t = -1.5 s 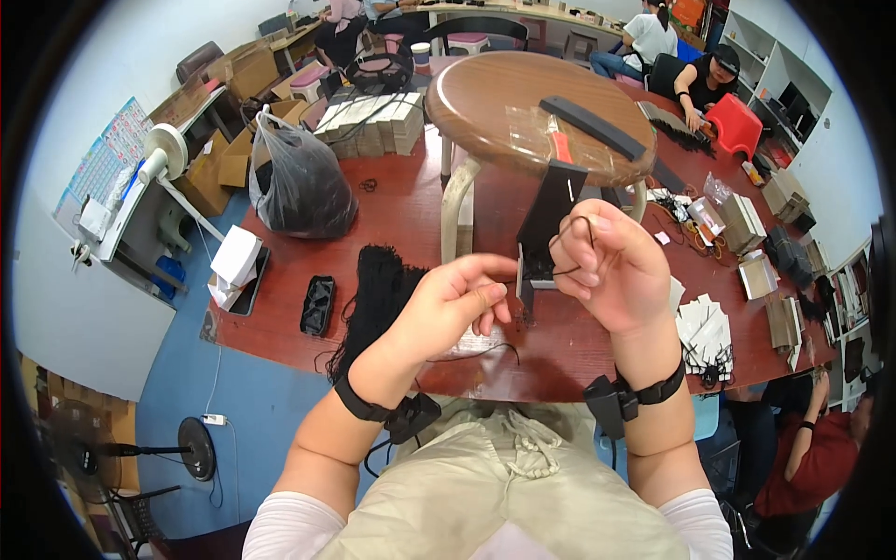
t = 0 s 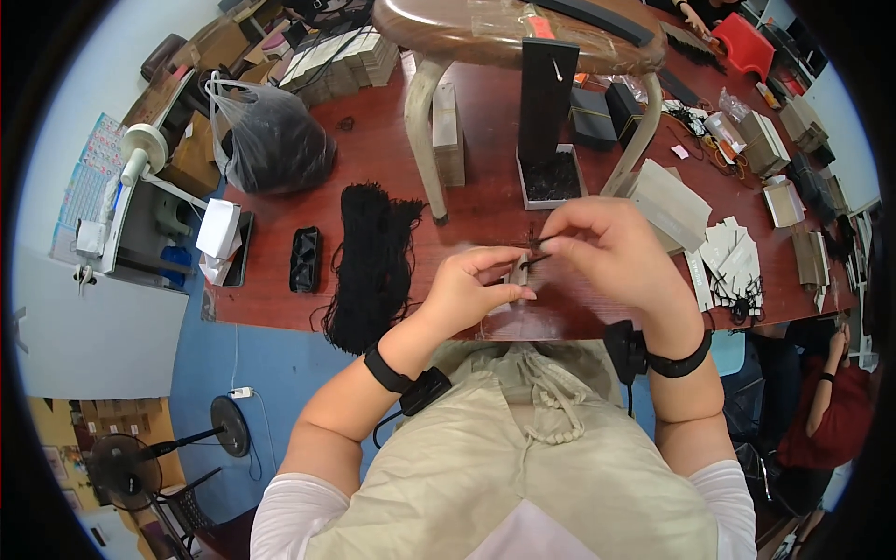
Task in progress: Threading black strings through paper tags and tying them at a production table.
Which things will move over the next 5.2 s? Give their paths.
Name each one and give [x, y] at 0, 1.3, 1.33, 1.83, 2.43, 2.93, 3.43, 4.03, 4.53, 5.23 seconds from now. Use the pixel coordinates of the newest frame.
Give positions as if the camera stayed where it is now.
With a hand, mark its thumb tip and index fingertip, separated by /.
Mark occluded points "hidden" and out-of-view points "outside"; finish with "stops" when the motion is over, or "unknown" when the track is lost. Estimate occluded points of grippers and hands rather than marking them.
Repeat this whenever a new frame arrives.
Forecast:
white paper tag: [519, 273] [724, 238] [739, 237] hidden hidden hidden hidden hidden hidden hidden
black string: [533, 259] [740, 298] [745, 305] hidden hidden hidden hidden hidden hidden hidden
black string: [511, 277] [511, 277] [511, 277] [545, 275] [538, 271] [516, 248] [531, 256] [526, 233] [511, 244] [510, 243]
left hand: [519, 287]/[525, 252] [491, 281]/[486, 261] [493, 283]/[488, 266] [536, 283]/[533, 276] [447, 311]/[459, 312] [499, 266]/[505, 274] [518, 282]/[525, 283] [515, 248]/[522, 243] [491, 251]/[491, 251] [488, 251]/[492, 251]
right hand: [553, 242]/[549, 238] [732, 266]/[730, 264] [747, 270]/[745, 269] [602, 285]/[593, 264] [633, 213]/[614, 196] [557, 244]/[541, 244] [537, 246]/[517, 259] [529, 235]/[518, 242] [523, 261]/[534, 257] [528, 254]/[534, 253]

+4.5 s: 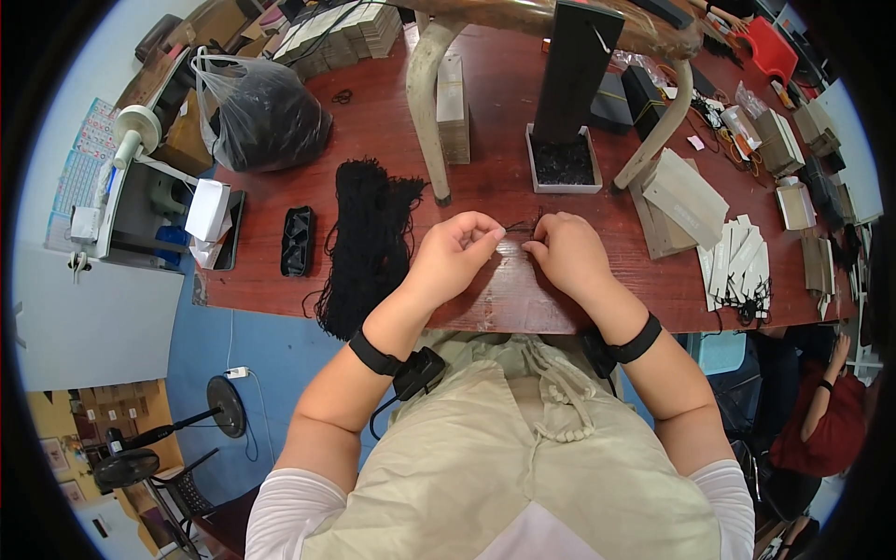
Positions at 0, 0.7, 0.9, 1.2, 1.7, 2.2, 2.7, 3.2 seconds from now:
black string: [518, 228] [518, 228] [521, 235] [523, 235] [522, 245] [527, 242] [534, 271] [539, 246]
right hand: [532, 247]/[543, 243] [540, 242]/[546, 241] [536, 243]/[537, 244] [545, 242]/[544, 244] [530, 252]/[531, 238] [535, 237]/[521, 233] [553, 255]/[546, 251] [531, 269]/[529, 261]

